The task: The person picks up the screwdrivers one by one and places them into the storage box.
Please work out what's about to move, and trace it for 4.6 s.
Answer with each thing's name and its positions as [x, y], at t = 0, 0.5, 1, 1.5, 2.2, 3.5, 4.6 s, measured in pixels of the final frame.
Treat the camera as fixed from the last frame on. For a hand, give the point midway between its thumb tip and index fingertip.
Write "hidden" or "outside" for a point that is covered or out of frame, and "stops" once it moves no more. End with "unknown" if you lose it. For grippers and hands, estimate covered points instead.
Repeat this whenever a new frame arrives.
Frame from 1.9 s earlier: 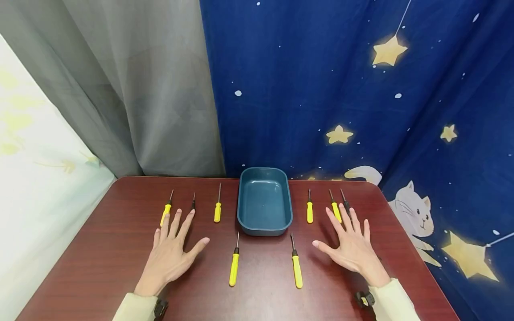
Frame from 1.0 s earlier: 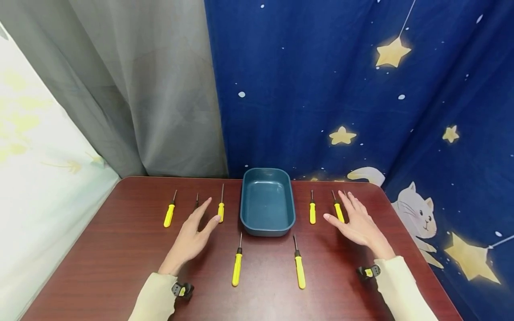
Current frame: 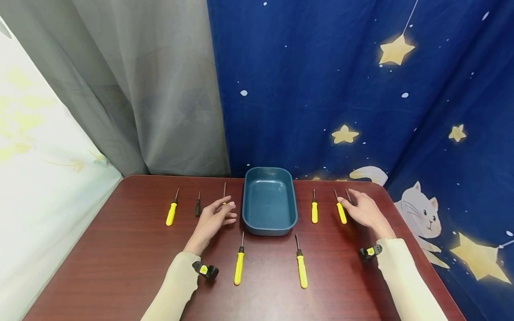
black-handled screwdriver: [351, 201] [351, 201] [350, 203] [350, 203] [349, 202] [336, 195] [315, 192]
left hand: [227, 201] [235, 203] [238, 205] stops
right hand: [341, 194] [344, 199] [347, 205] [347, 207] [346, 206] [332, 195] [312, 191]

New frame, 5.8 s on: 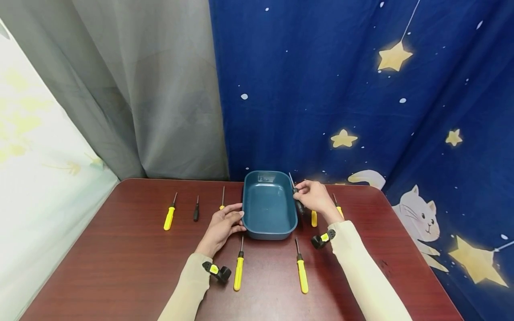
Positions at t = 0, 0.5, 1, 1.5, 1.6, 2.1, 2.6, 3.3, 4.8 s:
black-handled screwdriver: [296, 193] [290, 193] [281, 192] [272, 194] [270, 194] [263, 198] [258, 202] [253, 207] [250, 209]
right hand: [292, 193] [284, 192] [276, 192] [266, 193] [265, 193] [258, 198] [252, 202] [248, 203] [247, 204]

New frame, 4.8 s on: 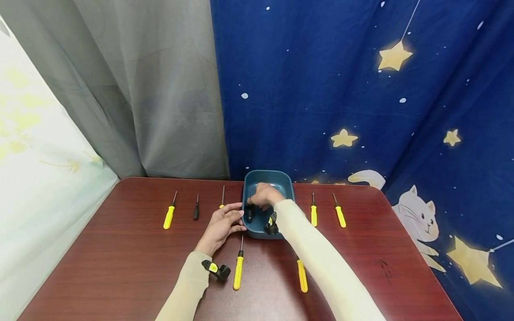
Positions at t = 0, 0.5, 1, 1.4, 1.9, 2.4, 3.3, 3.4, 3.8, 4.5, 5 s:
right hand: [247, 204] [244, 199] [243, 199] [248, 195] [263, 190] [279, 187] [311, 188] [314, 188] [325, 196] [334, 207] [334, 209]

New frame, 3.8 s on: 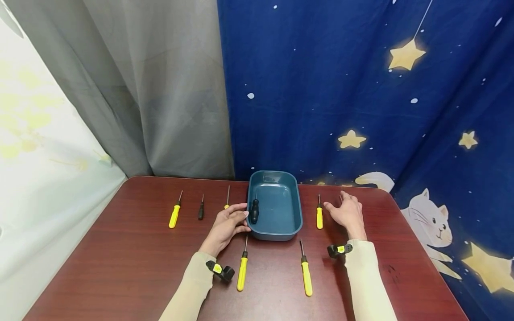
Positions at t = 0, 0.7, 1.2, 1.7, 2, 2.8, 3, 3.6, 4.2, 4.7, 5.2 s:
yellow screwdriver with black collar: hidden [344, 210] [345, 210] [343, 209] [341, 209] [330, 207] [328, 205] [324, 201] [319, 199] [314, 198] [307, 198]
right hand: [331, 198] [341, 209] [340, 211] [339, 212] [337, 209] [326, 204] [324, 203] [320, 198] [315, 197] [310, 196] [303, 195]

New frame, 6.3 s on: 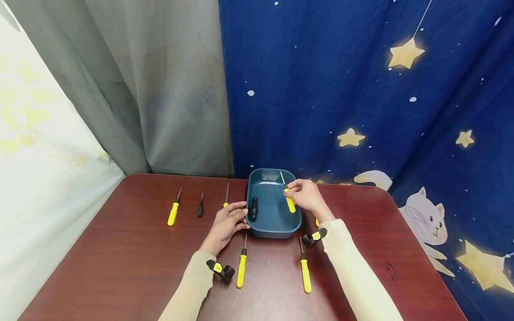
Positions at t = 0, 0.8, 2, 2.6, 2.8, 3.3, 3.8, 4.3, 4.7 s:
yellow screwdriver with black collar: [288, 193] [280, 192] [269, 193] [265, 195] [264, 195] stops
right hand: [282, 192] [273, 189] [264, 193] [260, 194] stops

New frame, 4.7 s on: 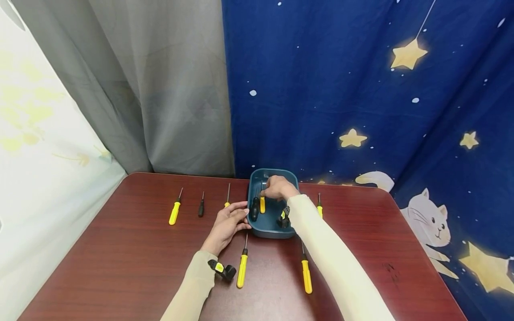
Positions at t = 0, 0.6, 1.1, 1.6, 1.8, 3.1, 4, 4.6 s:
right hand: [258, 194] [260, 191] [268, 186] [281, 182] [288, 181] [313, 197] [314, 207] [316, 204]

